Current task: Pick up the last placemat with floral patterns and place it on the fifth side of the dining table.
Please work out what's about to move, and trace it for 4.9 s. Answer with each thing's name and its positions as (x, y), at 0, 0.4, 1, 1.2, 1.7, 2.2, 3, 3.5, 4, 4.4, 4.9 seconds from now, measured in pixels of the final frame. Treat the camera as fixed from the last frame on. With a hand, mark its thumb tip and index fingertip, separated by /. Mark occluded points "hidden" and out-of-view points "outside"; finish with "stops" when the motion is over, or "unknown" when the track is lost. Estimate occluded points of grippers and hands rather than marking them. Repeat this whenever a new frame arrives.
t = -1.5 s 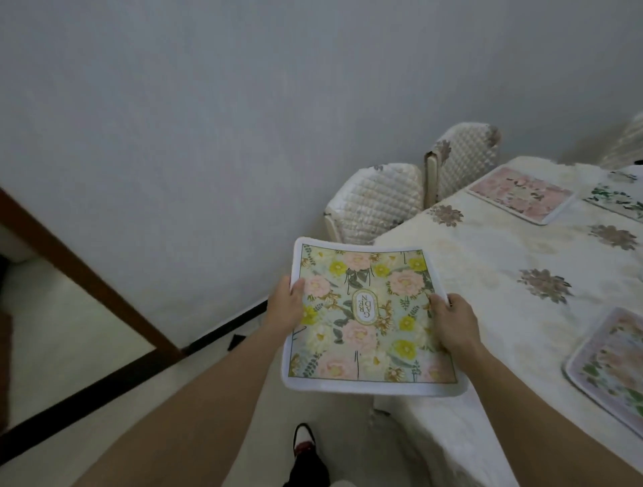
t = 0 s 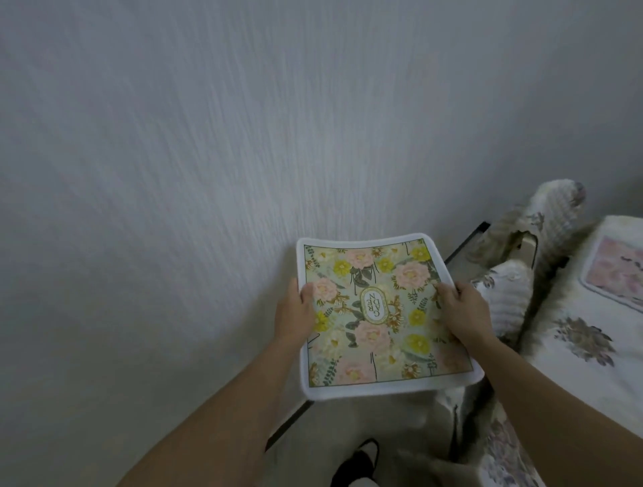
green and yellow floral placemat: (374, 306) (431, 247) (591, 307) (629, 346) outside (618, 436) stops
left hand: (309, 282)/(311, 294) (387, 209)/(386, 218) (569, 239)/(560, 247) (624, 272)/(605, 277) outside outside outside outside (630, 418)/outside (627, 417)/outside (629, 402)/outside
right hand: (442, 284)/(439, 295) (496, 242)/(491, 252) outside outside outside outside outside/(602, 478) outside (631, 424)/outside (626, 421)/outside (618, 431)/outside

